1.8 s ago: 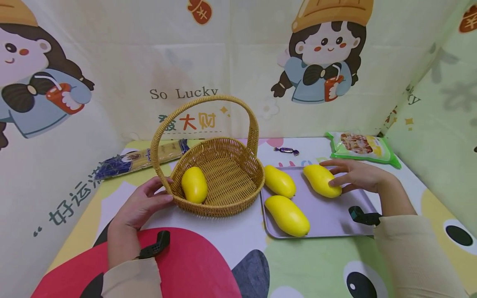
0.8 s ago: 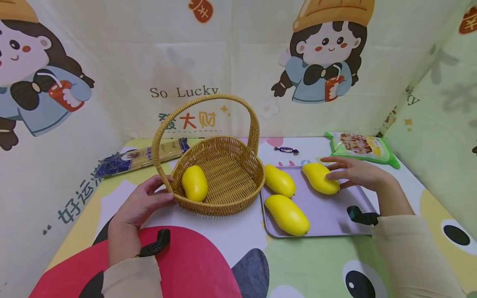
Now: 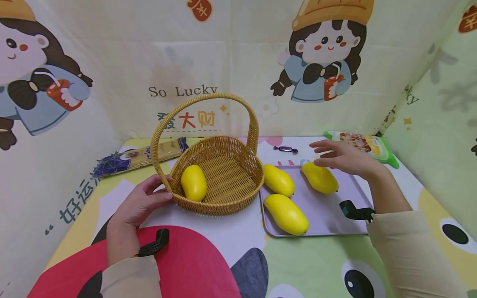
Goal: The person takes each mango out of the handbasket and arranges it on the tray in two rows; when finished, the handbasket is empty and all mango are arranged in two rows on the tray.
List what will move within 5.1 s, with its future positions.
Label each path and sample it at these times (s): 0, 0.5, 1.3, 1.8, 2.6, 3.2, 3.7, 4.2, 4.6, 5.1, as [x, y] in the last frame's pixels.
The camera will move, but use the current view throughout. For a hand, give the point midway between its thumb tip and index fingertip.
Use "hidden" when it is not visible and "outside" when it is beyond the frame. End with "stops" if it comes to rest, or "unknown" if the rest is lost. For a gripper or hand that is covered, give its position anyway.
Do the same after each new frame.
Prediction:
right hand: [313, 156] [297, 148] [267, 143] [246, 151] [214, 163] [205, 161] [201, 161] [194, 167] [187, 175] [188, 182]

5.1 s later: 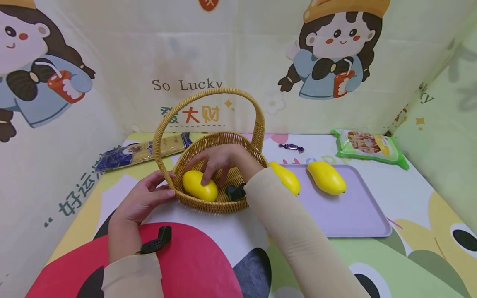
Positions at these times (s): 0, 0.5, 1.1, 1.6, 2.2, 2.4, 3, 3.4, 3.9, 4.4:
yellow mango: [200, 185] [201, 189] [204, 186] [210, 173] [220, 167] [224, 167] [235, 166] [246, 166] [257, 165] [276, 170]
right hand: [192, 179] [192, 183] [194, 180] [202, 165] [213, 159] [217, 158] [230, 156] [241, 156] [254, 154] [276, 157]

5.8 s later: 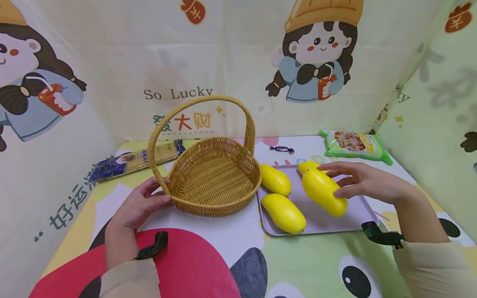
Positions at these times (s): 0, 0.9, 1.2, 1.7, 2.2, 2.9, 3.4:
yellow mango: [324, 193] [336, 208] [334, 208] [333, 208] [333, 208] stops
left hand: [169, 191] [169, 190] [169, 190] [169, 190] [169, 190] [169, 189] [164, 183]
right hand: [328, 182] [339, 199] [337, 199] [335, 199] [338, 199] [344, 196] [349, 195]

